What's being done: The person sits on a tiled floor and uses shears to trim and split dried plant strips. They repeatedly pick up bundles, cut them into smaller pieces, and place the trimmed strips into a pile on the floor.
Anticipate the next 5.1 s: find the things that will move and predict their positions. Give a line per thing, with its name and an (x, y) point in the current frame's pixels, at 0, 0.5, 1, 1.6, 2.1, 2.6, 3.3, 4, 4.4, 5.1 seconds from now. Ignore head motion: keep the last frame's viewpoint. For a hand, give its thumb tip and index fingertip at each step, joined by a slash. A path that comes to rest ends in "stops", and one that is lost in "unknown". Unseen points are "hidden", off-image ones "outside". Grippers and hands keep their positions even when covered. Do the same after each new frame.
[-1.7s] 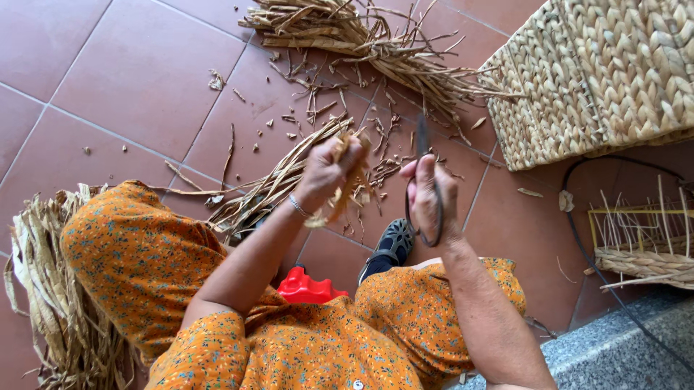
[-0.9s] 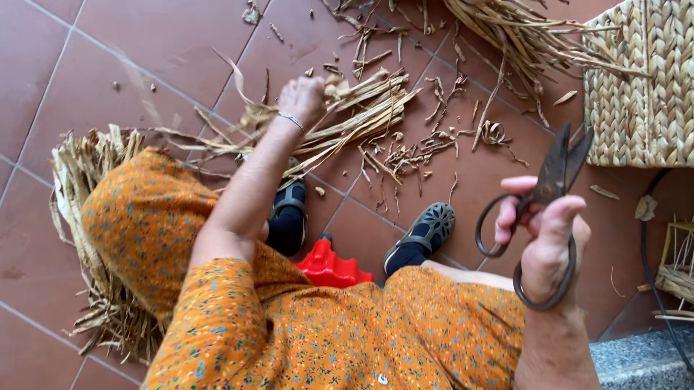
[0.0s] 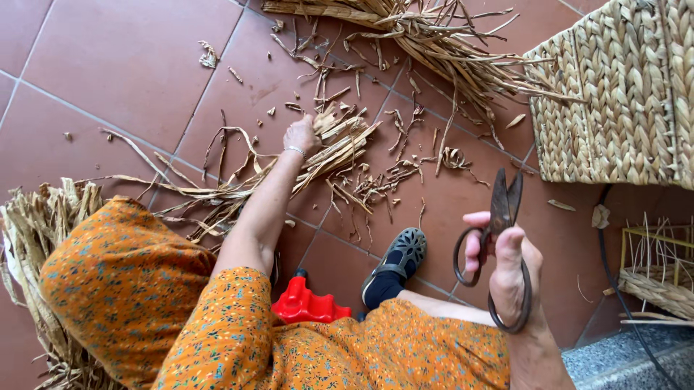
dark metal shears: (499, 236) (507, 249) (489, 241) (429, 221) (433, 216) (426, 229) (445, 249) (438, 226) (498, 232) (497, 245)
small bundle of dried plant strips: (309, 157) (310, 157) (312, 154) (340, 189) (341, 197) (335, 205) (300, 190) (360, 231) (206, 165) (278, 184)
left hand: (319, 134)/(315, 123) (330, 131)/(333, 120) (334, 129)/(332, 115) (369, 195)/(366, 190) (365, 202)/(364, 200) (361, 207)/(358, 204) (326, 182)/(320, 186) (376, 239)/(380, 225) (230, 160)/(226, 158) (300, 175)/(297, 169)
right hand: (518, 234)/(471, 221) (527, 249)/(479, 234) (501, 236)/(461, 226) (420, 213)/(411, 201) (425, 217)/(419, 199) (419, 222)/(416, 220) (424, 264)/(431, 251) (401, 239)/(413, 215) (460, 228)/(469, 212) (461, 243)/(469, 227)

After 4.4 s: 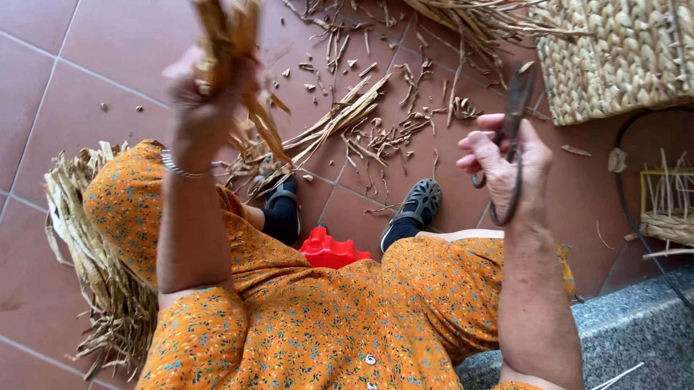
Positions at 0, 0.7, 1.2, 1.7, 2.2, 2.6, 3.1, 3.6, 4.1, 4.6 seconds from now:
dark metal shears: (510, 135) (509, 144) (507, 149) (507, 134) (449, 112) (448, 116) (415, 115) (409, 123) (417, 117) (398, 145)
small bundle of dried plant strips: (233, 70) (295, 142) (297, 149) (281, 102) (397, 148) (343, 117) (342, 94) (342, 90) (343, 96) (355, 96)
left hand: (254, 66)/(250, 65) (316, 133)/(312, 127) (311, 147)/(305, 140) (303, 99)/(297, 94) (396, 155)/(400, 116) (368, 97)/(381, 96) (346, 51)/(345, 39) (332, 45)/(340, 45) (340, 63)/(353, 52) (369, 89)/(357, 64)
right hand: (473, 136)/(481, 123) (474, 147)/(481, 134) (470, 149)/(479, 135) (472, 135)/(477, 124) (428, 97)/(418, 96) (419, 123)/(408, 121) (387, 129)/(380, 127) (382, 127)/(378, 117) (387, 126)/(387, 115) (370, 131)/(379, 124)

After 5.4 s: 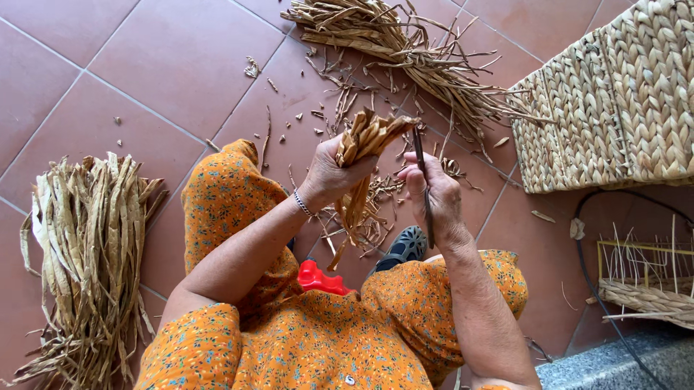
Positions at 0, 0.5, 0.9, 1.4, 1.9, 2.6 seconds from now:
dark metal shears: (423, 179) (435, 175) (427, 175) (431, 173) (423, 172) (423, 163)
small bundle of dried plant strips: (360, 163) (368, 177) (370, 185) (370, 187) (373, 189) (379, 192)
left hand: (375, 159)/(374, 147) (382, 175)/(385, 165) (390, 186)/(392, 164) (383, 183)/(383, 171) (392, 188)/(393, 171) (394, 190)/(394, 164)
right hand: (409, 172)/(409, 158) (429, 169)/(417, 174) (405, 173)/(404, 173) (404, 173)/(406, 172) (400, 172)/(400, 171) (400, 170)/(417, 143)

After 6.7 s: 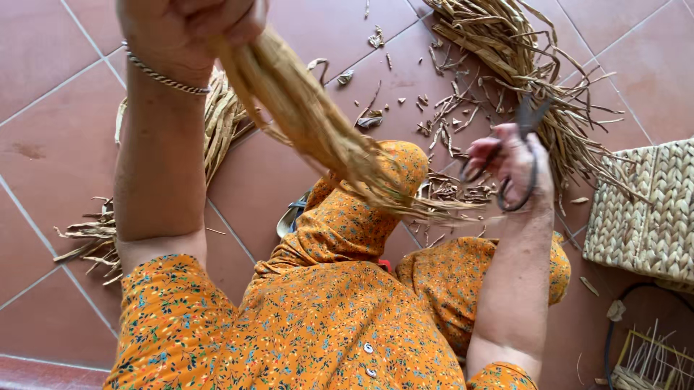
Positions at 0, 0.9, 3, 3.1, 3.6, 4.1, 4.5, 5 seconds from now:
dark metal shears: (512, 149) (362, 154) (371, 138) (384, 129) (415, 106) (428, 106) (422, 148) (411, 187)
small bundle of dried plant strips: (304, 114) (245, 182) (323, 75) (332, 73) (380, 73) (397, 65) (369, 113) (371, 164)
left hand: outside/(175, 10) (93, 284)/(137, 245) outside outside (257, 120)/(252, 117) (212, 72)/(157, 42) (364, 147)/(341, 64) (381, 185)/(375, 134)
right hand: (509, 126)/(502, 129) (337, 177)/(359, 149) (340, 145)/(346, 128) (355, 136)/(357, 127) (387, 112)/(391, 111) (398, 107)/(402, 106) (389, 159)/(395, 143) (382, 198)/(393, 185)

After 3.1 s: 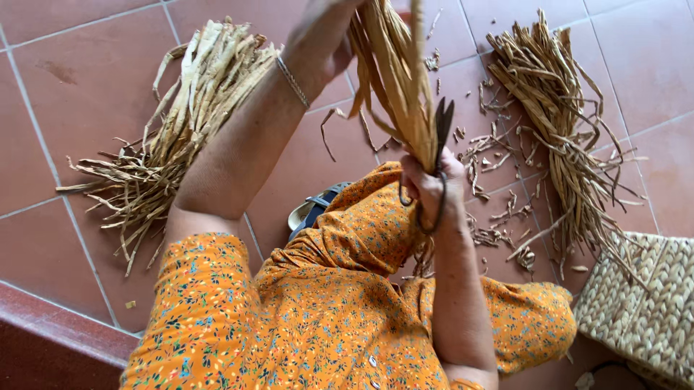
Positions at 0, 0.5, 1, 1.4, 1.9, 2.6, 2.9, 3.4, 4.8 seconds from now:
dark metal shears: (434, 163) (467, 148) (483, 154) (465, 191) (443, 225) (637, 313) (460, 249) (469, 248) (418, 242)
small bundle of dried plant strips: (403, 97) (442, 107) (464, 105) (426, 144) (410, 192) (383, 171) (402, 174) (400, 229) (449, 187)
left hand: outside (308, 117)/(300, 110) (274, 56)/(230, 11) (412, 175)/(422, 95) (412, 214)/(424, 165) (392, 173)/(399, 168) (418, 177)/(421, 173) (374, 230)/(395, 220) (468, 194)/(469, 192)
right hand: (404, 161)/(407, 152) (438, 146)/(442, 145) (453, 146)/(456, 145) (430, 192)/(438, 177) (413, 228)/(424, 217) (644, 300)/(618, 277) (481, 245)/(454, 230) (445, 224)/(456, 218) (403, 241)/(419, 227)

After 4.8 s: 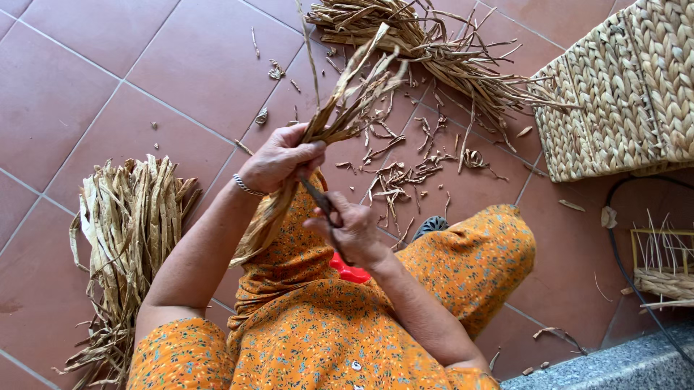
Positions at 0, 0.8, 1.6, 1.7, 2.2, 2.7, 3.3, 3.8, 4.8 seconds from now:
dark metal shears: (325, 211) (384, 189) (411, 183) (430, 183) (342, 213) (338, 205) (333, 212) (338, 211) (340, 203)
small bundle of dried plant strips: (304, 152) (288, 167) (287, 166) (280, 158) (272, 151) (277, 163) (282, 169) (287, 166) (291, 170)
left hand: (321, 145)/(325, 143) (306, 176)/(315, 166) (298, 171)/(309, 172) (289, 164)/(299, 165) (290, 151)/(289, 150) (302, 167)/(303, 160) (298, 175)/(298, 174) (305, 171)/(305, 173) (311, 165)/(314, 162)
right hand: (308, 220)/(320, 199) (370, 183)/(371, 166) (423, 176)/(394, 178) (448, 173)/(407, 171) (353, 193)/(328, 206) (344, 186)/(319, 200) (348, 194)/(314, 209) (357, 191)/(322, 206) (341, 194)/(327, 202)

